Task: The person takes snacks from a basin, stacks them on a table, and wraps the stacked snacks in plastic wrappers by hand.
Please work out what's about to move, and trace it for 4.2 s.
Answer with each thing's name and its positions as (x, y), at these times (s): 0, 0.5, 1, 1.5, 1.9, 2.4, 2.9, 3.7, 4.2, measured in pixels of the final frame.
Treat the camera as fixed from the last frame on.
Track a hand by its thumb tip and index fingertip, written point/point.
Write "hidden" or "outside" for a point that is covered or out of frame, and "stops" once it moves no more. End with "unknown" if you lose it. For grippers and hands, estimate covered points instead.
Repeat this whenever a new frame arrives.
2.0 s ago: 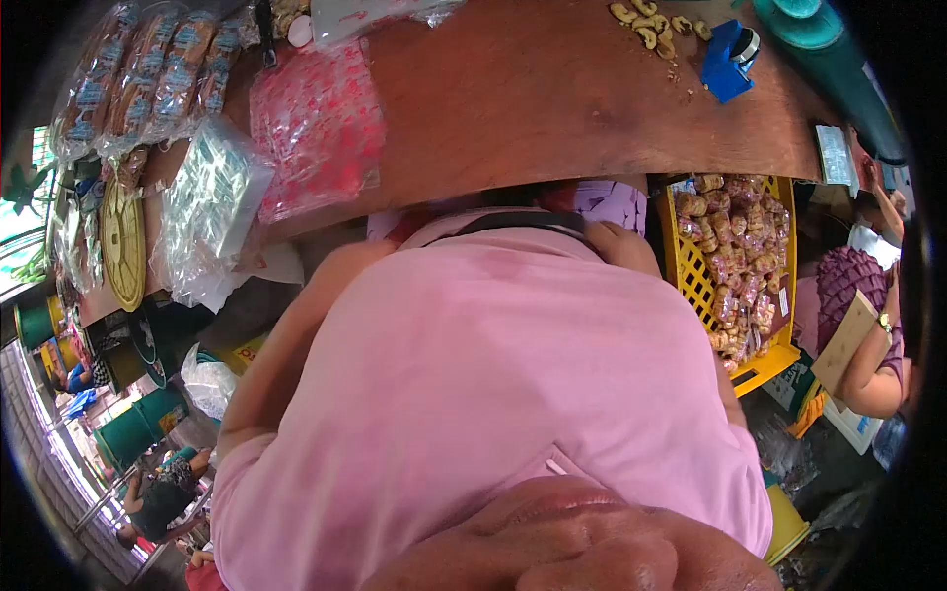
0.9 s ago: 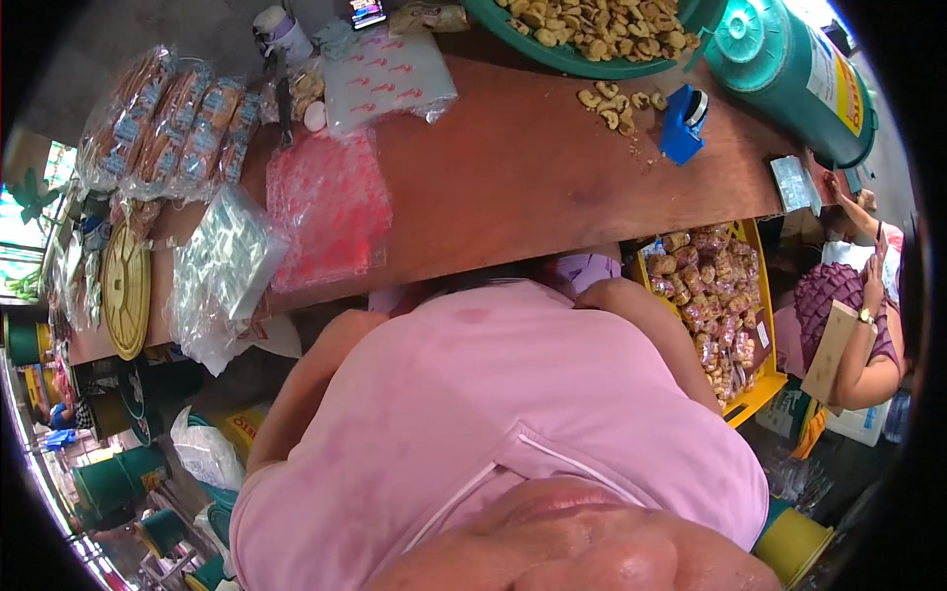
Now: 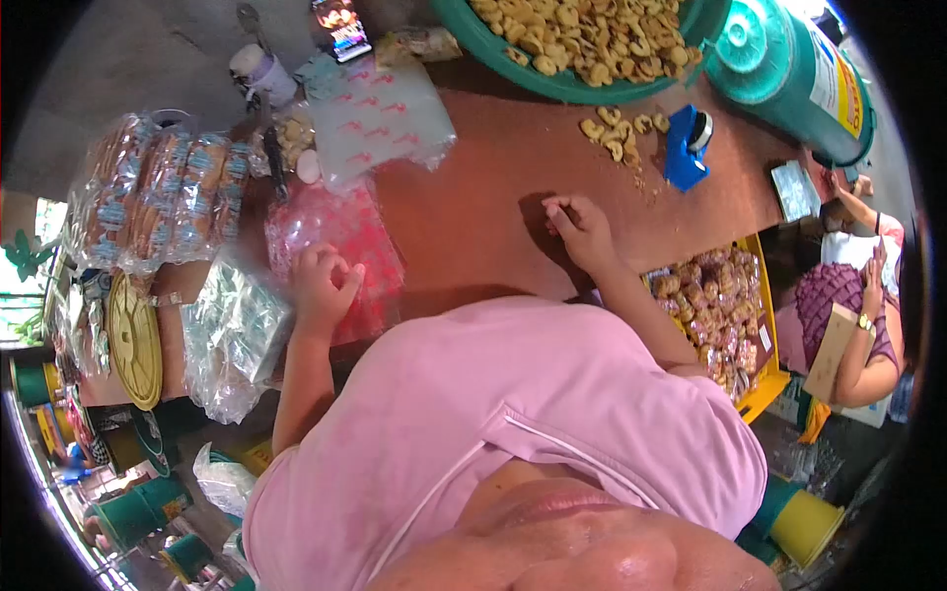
left hand: (359, 270)/(342, 273) (354, 186)/(334, 155) (380, 49)/(352, 21) (437, 67)/(412, 54) (502, 97)/(477, 79) (523, 121)/(516, 99) (528, 122)/(522, 105) (532, 128)/(524, 110) (536, 127)/(527, 113)
right hand: (550, 211)/(546, 209) (537, 240)/(533, 231) (539, 234)/(537, 228) (540, 201)/(532, 184) (493, 8)/outside (486, 8)/outside (493, 17)/outside (505, 39)/(489, 4) (513, 44)/(490, 12)

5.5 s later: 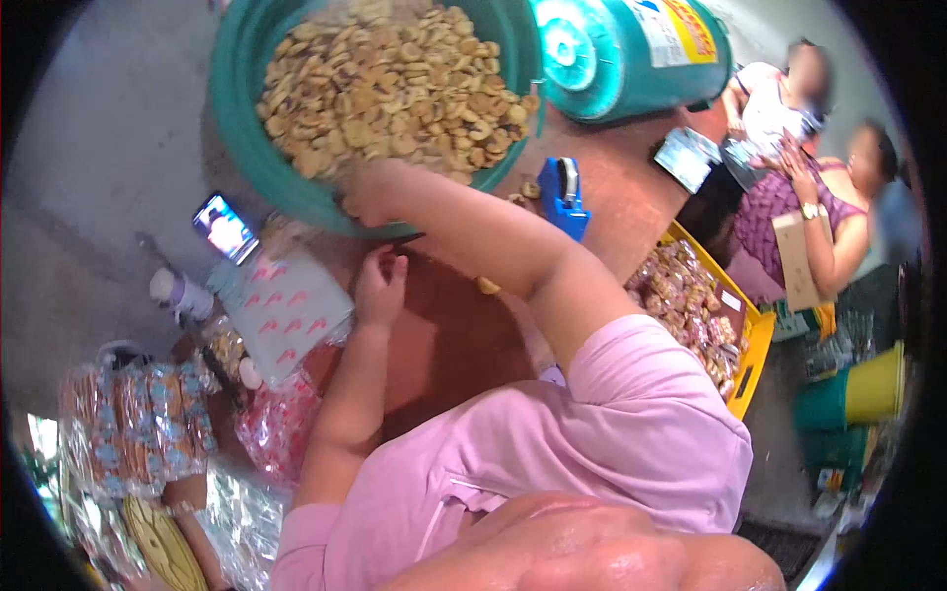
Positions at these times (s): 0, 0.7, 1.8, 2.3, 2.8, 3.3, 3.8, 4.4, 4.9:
round biscuit: (487, 284) (487, 284) (487, 284) (472, 311) (468, 335) (469, 334) (461, 334) hidden hidden
left hand: (404, 258)/(385, 246) (400, 257)/(386, 248) (427, 370)/(424, 358) (428, 367)/(429, 360) (426, 366)/(428, 360) (424, 363)/(426, 358) (424, 364)/(427, 358) (425, 362)/(427, 357) (464, 354)/(456, 343)
right hand: (370, 215)/(358, 205) (412, 238)/(390, 205) (490, 289)/(488, 275) (476, 318)/(469, 304) (501, 300)/(499, 283) (468, 336)/(470, 317) (457, 323)/(455, 302) (480, 361)/(470, 348) (478, 363)/(463, 342)

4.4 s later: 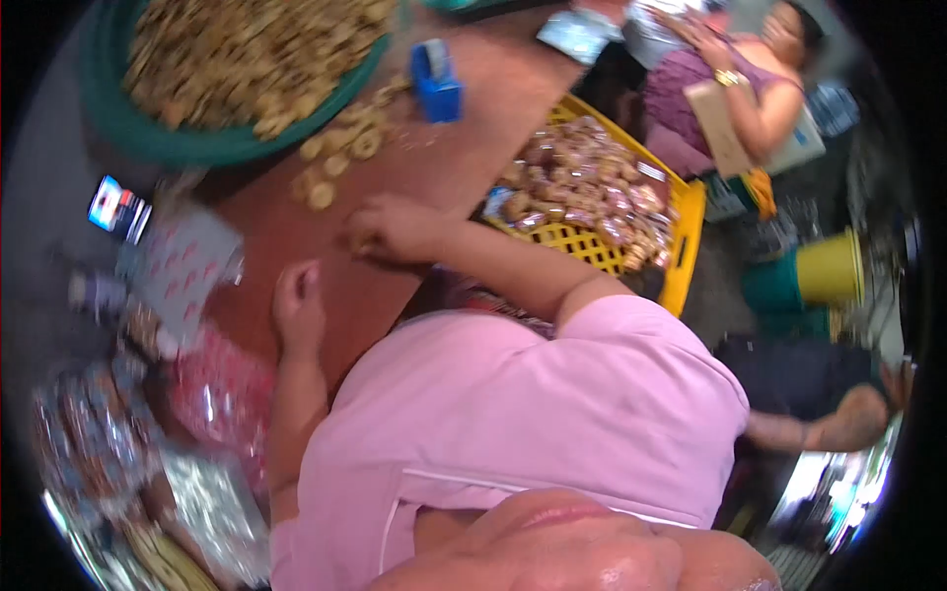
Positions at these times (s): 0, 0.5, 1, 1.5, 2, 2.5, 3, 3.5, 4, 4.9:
stack of round biscuits: hidden (359, 246) (377, 259) (377, 269) (317, 261) (309, 262) (320, 272) (315, 269) (323, 263) (318, 258)
round biscuit: (321, 194) (321, 194) (321, 194) (321, 194) (321, 194) (321, 194) (321, 194) (315, 206) (316, 255) hidden
left hand: (311, 271)/(314, 266) (348, 252)/(339, 243) (376, 267)/(366, 256) (373, 283)/(366, 265) (283, 245)/(328, 237) (268, 249)/(301, 245) (277, 242)/(309, 239) (262, 251)/(305, 230) (287, 239)/(322, 240) (277, 238)/(319, 220)
right hand: (365, 255)/(352, 243) (367, 259)/(347, 241) (378, 242)/(368, 231) (383, 284)/(360, 258) (339, 280)/(325, 274) (321, 271)/(309, 251) (321, 286)/(306, 264) (318, 204)/(320, 190) (334, 175)/(333, 163) (314, 246)/(305, 233)

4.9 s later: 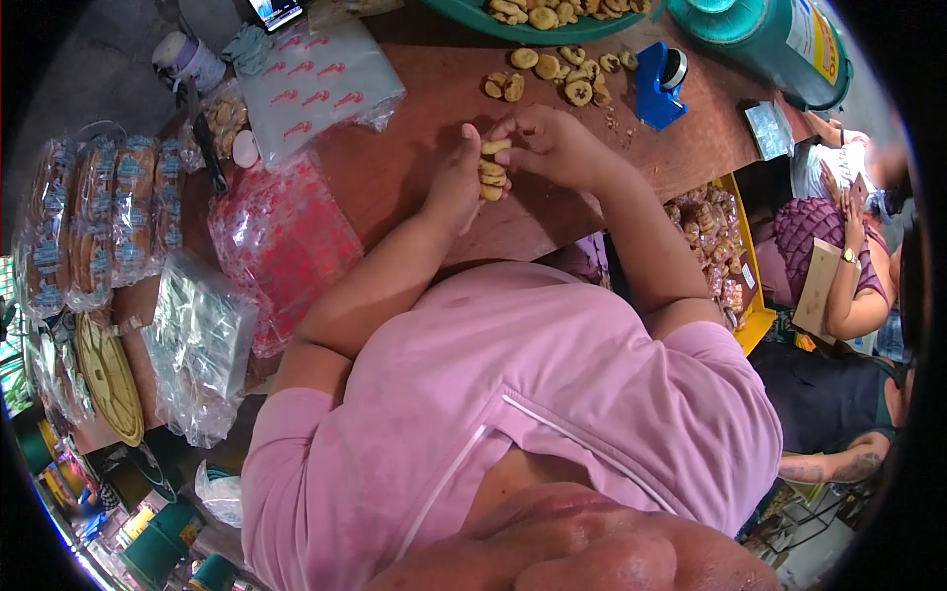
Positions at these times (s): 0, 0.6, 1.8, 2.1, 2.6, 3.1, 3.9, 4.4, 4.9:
stack of round biscuits: (493, 171) (487, 168) (501, 173) (501, 178) (493, 204) (490, 252) (580, 113) (577, 146) (573, 147)
clear plastic wrapper with red print: hidden hidden hidden hidden hidden hidden (292, 243) (312, 294) (312, 294)
left hand: (465, 125)/(508, 134) (465, 126)/(503, 138) (472, 131)/(514, 151) (468, 132)/(517, 155) (474, 144)/(521, 161) (372, 178)/(348, 157) (317, 246)/(303, 254) outside unknown
right hand: (502, 159)/(495, 140) (539, 89)/(539, 75) (520, 170)/(514, 145) (505, 211)/(502, 149) (489, 244)/(501, 153) (492, 282)/(480, 203) (569, 116)/(578, 87) (567, 157)/(581, 123) (567, 165)/(578, 126)

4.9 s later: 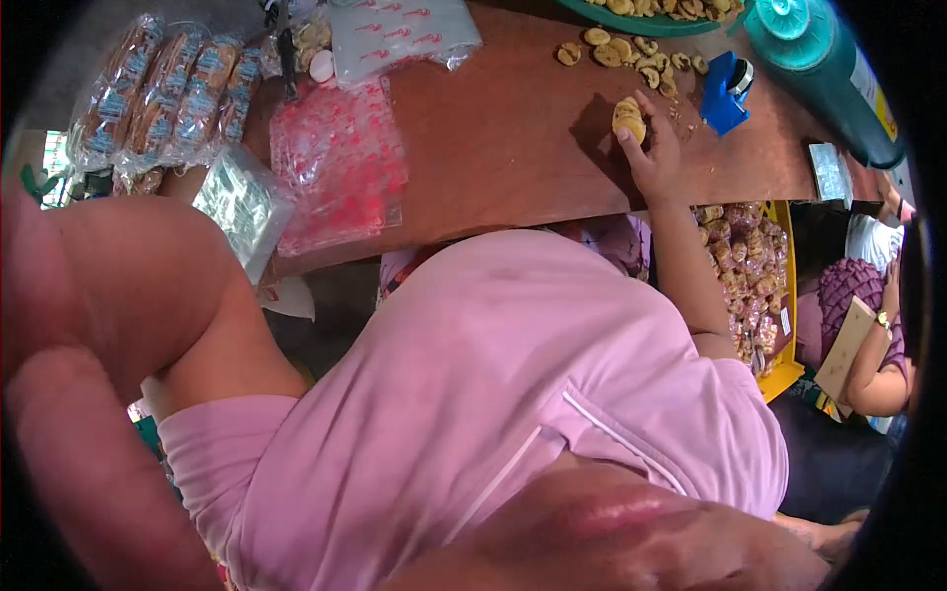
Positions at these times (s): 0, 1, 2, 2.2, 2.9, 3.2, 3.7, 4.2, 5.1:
stack of round biscuits: (629, 120) (622, 124) (618, 122) (619, 124) (626, 124) (556, 147) (545, 150) (554, 143) (555, 147)
clear plastic wrapper with red print: (337, 160) (337, 160) (342, 153) (341, 150) (510, 132) (514, 133) (518, 137) (522, 139) (565, 150)
right hand: (621, 134)/(636, 102) (609, 135)/(629, 94) (608, 134)/(628, 97) (608, 136)/(628, 100) (614, 133)/(643, 96) (548, 171)/(564, 96) (532, 178)/(552, 104) (541, 169)/(572, 101) (612, 189)/(605, 177)

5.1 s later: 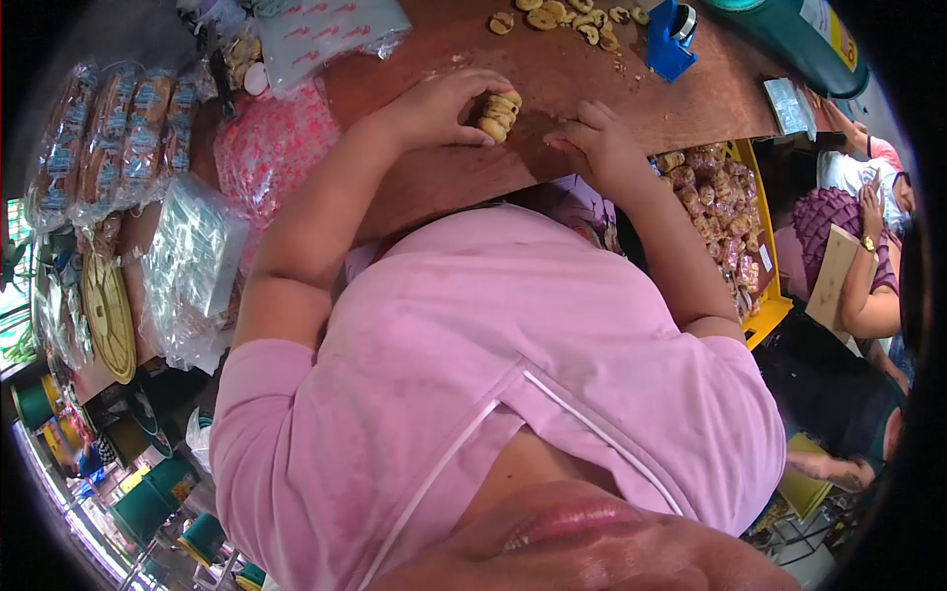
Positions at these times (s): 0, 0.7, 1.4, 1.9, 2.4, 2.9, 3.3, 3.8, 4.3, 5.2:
stack of round biscuits: (499, 115) (489, 114) (500, 122) (492, 124) (487, 124) (476, 128) (460, 128) (465, 123) (456, 129) (468, 122)
clear plastic wrapper with red print: (511, 118) (505, 128) (510, 119) (494, 113) (487, 116) (472, 117) (451, 123) (458, 115) (450, 118) (460, 112)
left hand: (488, 141)/(509, 89) (474, 135)/(507, 92) (483, 144)/(521, 98) (472, 138)/(505, 88) (474, 139)/(500, 96) (472, 140)/(496, 84) (451, 183)/(439, 158) (439, 114)/(440, 109) (442, 135)/(432, 119) (448, 103)/(444, 92)
right hand: (563, 148)/(554, 137) (516, 189)/(510, 179) (561, 155)/(563, 147) (504, 107)/(503, 105) (497, 116)/(496, 108) (470, 142)/(462, 121) (460, 127)/(460, 114) (466, 131)/(465, 117) (463, 125)/(461, 112) (460, 133)/(459, 109)

